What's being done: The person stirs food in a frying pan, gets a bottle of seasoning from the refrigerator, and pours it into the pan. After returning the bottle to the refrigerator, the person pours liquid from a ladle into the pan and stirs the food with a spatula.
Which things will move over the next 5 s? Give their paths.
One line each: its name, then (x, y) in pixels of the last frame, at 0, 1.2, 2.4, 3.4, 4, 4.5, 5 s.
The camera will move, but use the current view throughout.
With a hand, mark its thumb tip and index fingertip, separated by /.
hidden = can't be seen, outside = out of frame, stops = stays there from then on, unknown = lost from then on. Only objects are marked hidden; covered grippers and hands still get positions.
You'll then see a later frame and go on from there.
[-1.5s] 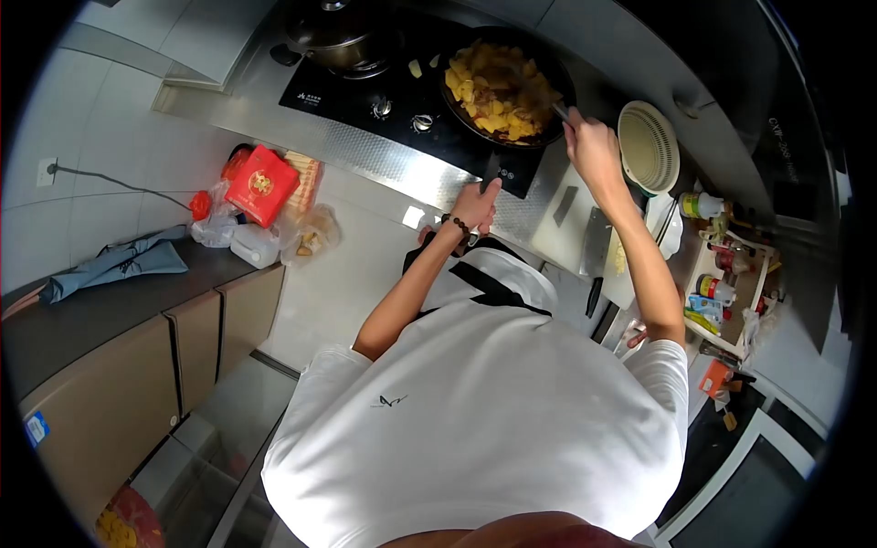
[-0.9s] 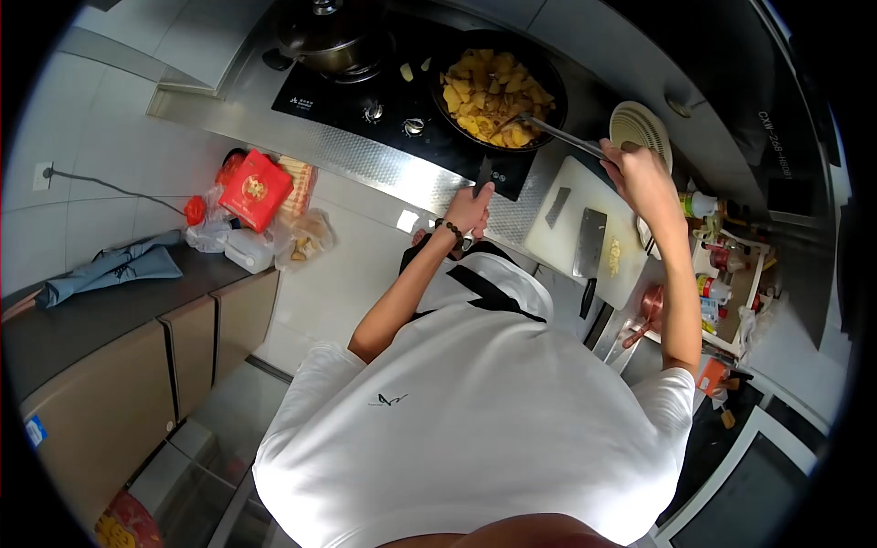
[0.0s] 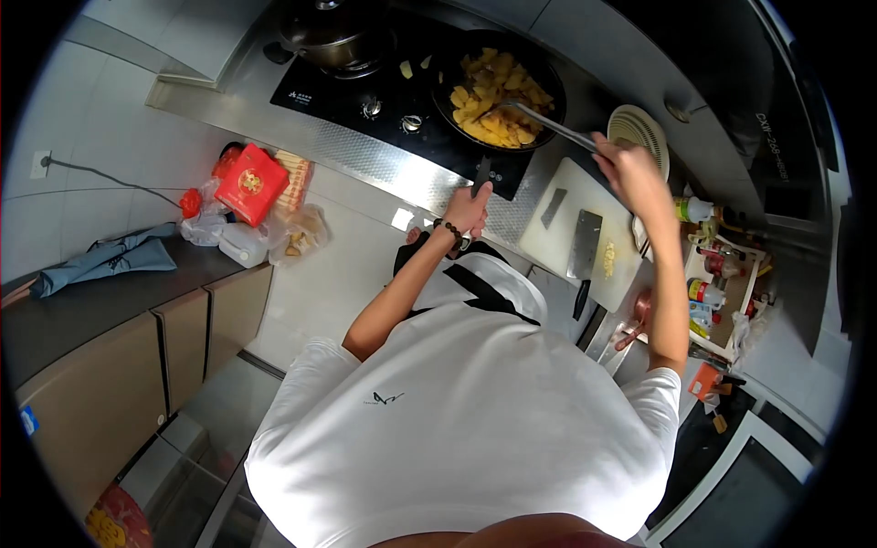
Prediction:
metal ladle: (548, 123) (551, 60) (560, 127) (563, 132) (529, 93) (565, 126) (560, 153)
right hand: (600, 157)/(595, 138) (585, 55)/(592, 66) (602, 147)/(601, 137) (620, 171)/(615, 149) (556, 125)/(557, 113) (610, 166)/(610, 145) (580, 208)/(589, 194)

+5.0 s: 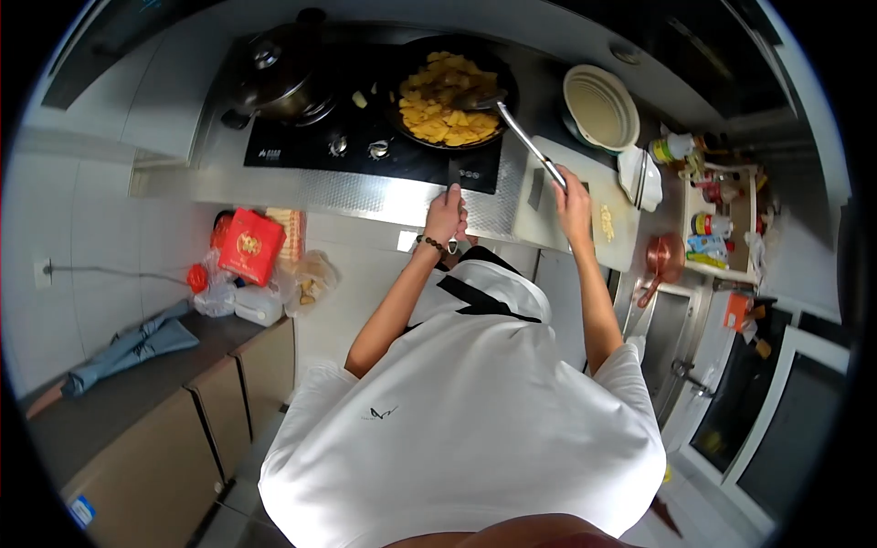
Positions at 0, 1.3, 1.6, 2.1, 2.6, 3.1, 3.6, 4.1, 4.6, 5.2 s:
metal ladle: (521, 134) (515, 155) stops
beige upper refrigerator door: (148, 479) (148, 479) (148, 479) (148, 479) (148, 479) (148, 479) (137, 489) (130, 471) (147, 493) (156, 427)
left hand: (457, 183)/(463, 204) (427, 325)/(437, 332) (430, 347)/(440, 350) (425, 417)/(434, 414) (434, 448)/(440, 441) (279, 497)/(282, 493) (194, 525)/(195, 521) (196, 524)/(195, 519) outside/(236, 542) (148, 521)/(147, 534)
right hand: (556, 181)/(561, 164) (570, 253)/(566, 250) (533, 300)/(529, 298) (423, 378)/(424, 371) (437, 341)/(444, 332) (270, 414)/(278, 414) (262, 435)/(270, 437) (264, 470)/(270, 465) (259, 499)/(261, 496) (307, 495)/(301, 489)

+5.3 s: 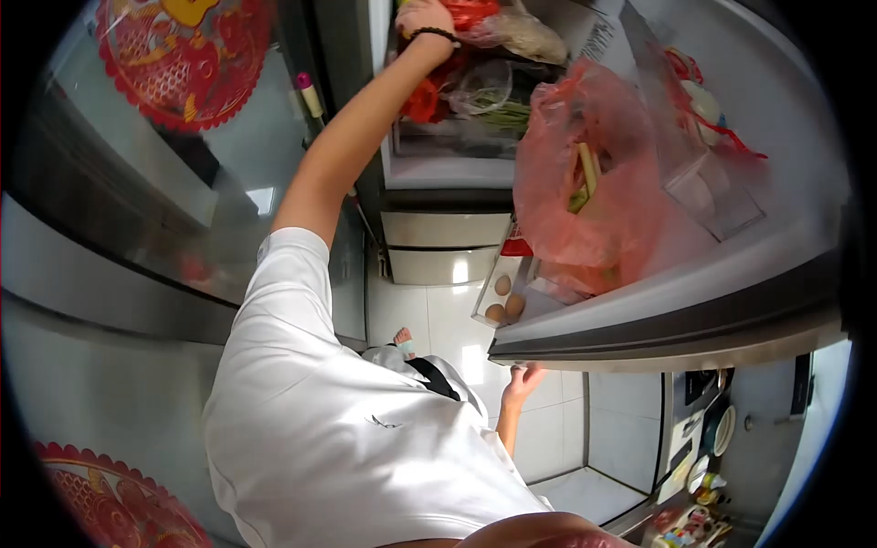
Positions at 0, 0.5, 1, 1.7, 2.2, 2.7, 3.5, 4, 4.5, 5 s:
green and yellow seasoning bottle: (403, 15) (413, 5) (393, 153) (456, 360) (558, 385) (645, 366) (731, 374) (747, 383) (745, 391) (758, 369)
beige upper refrigerator door: (685, 226) (696, 264) (664, 272) (652, 163) stops
left hand: (431, 13)/(411, 0) (431, 34)/(395, 16) (380, 177)/(358, 176) (448, 374)/(431, 353) (538, 388)/(566, 377) (640, 351)/(644, 336) (721, 364)/(728, 353) (746, 358)/(738, 360) (727, 339)/(723, 348) (689, 294)/(690, 303)
right hand: (516, 369)/(531, 356) (514, 356)/(533, 355) (490, 349)/(521, 340) (467, 353)/(452, 365) (557, 387)/(547, 378) (633, 398)/(631, 383) (720, 400)/(718, 384) (737, 409)/(735, 395) (746, 404)/(745, 400) (757, 371)/(760, 375)

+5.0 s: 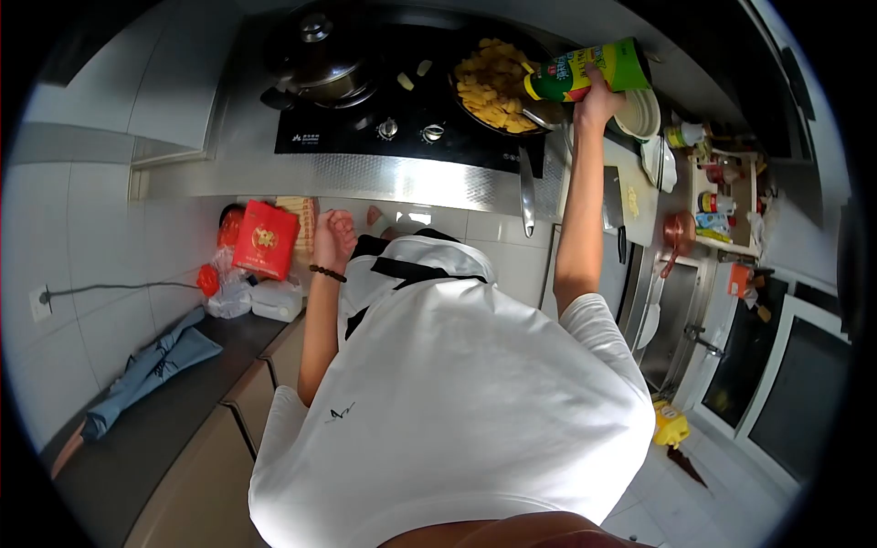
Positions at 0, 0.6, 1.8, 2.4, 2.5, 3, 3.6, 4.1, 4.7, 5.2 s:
green and yellow seasoning bottle: (586, 73) (588, 50) (598, 57) (590, 45) (588, 46) (610, 61) (611, 83) (565, 163) (330, 491) (345, 531)
left hand: (331, 209)/(346, 215) (325, 218)/(338, 222) (342, 209)/(352, 215) (334, 218)/(343, 222) (335, 217)/(344, 222) (346, 216)/(354, 220) (360, 258)/(370, 260) (454, 322)/(388, 279) (336, 493)/(323, 505) (357, 528)/(356, 515)
right hand: (588, 64)/(602, 58) (587, 40)/(604, 37) (604, 42)/(625, 42) (600, 31)/(616, 30) (593, 31)/(609, 29) (617, 47)/(635, 47) (638, 78)/(631, 66) (598, 166)/(569, 150) (329, 430)/(324, 438) (333, 517)/(340, 507)

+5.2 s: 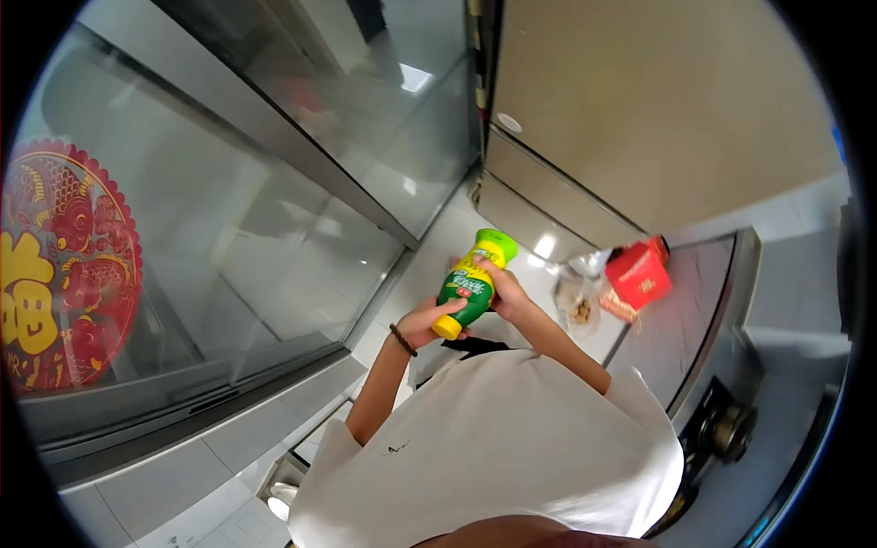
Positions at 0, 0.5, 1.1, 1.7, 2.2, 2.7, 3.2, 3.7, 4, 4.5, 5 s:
green and yellow seasoning bottle: (473, 281) (398, 205) (392, 194) (383, 163) outside outside outside hidden hidden hidden hidden
beige upper refrigerator door: (658, 110) (657, 66) (677, 81) (708, 284) (715, 419) (700, 445) (673, 335) (736, 217) stops
left hand: (462, 301)/(470, 301) (398, 231)/(401, 231) (398, 220)/(400, 222) (391, 207)/(394, 183) (597, 34)/(546, 3) outside (577, 77)/(571, 54) (444, 293)/(433, 298) (565, 452)/(560, 444) unknown
right hand: (479, 256)/(468, 262) (498, 79)/(504, 65) (497, 101)/(507, 84) (448, 345)/(484, 328) (516, 408)/(536, 409) (537, 426)/(554, 426) (516, 403)/(560, 410) (517, 488)/(528, 480) outside unknown

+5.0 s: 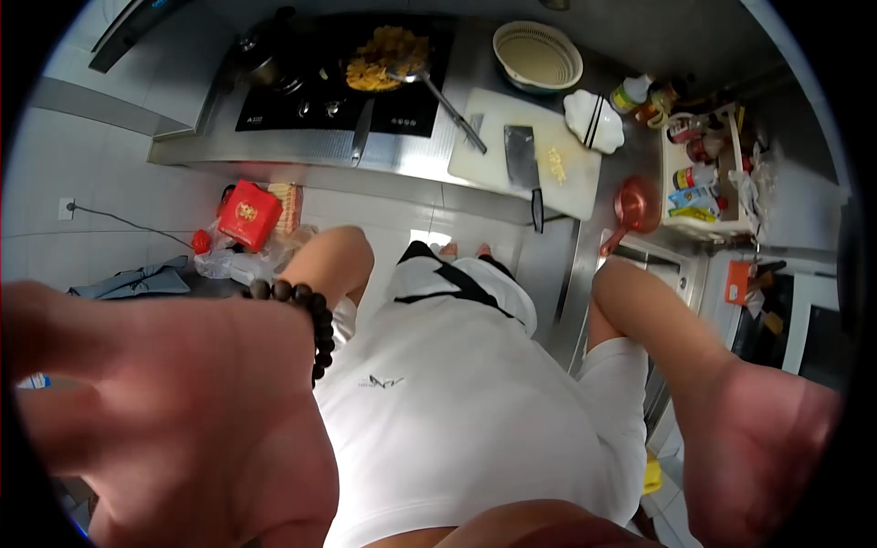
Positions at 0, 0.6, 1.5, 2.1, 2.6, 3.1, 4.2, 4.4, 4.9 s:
metal ladle: (441, 100) (439, 98) (398, 11) (387, 13) (355, 31) (368, 43) (406, 9) (412, 11) (369, 20)
right hand: (752, 460)/(759, 450) (470, 150)/(479, 132) outside/(440, 2) (407, 5)/(419, 4) (397, 22)/(397, 15) (401, 45)/(405, 41) outside outside (390, 7)/(400, 9)

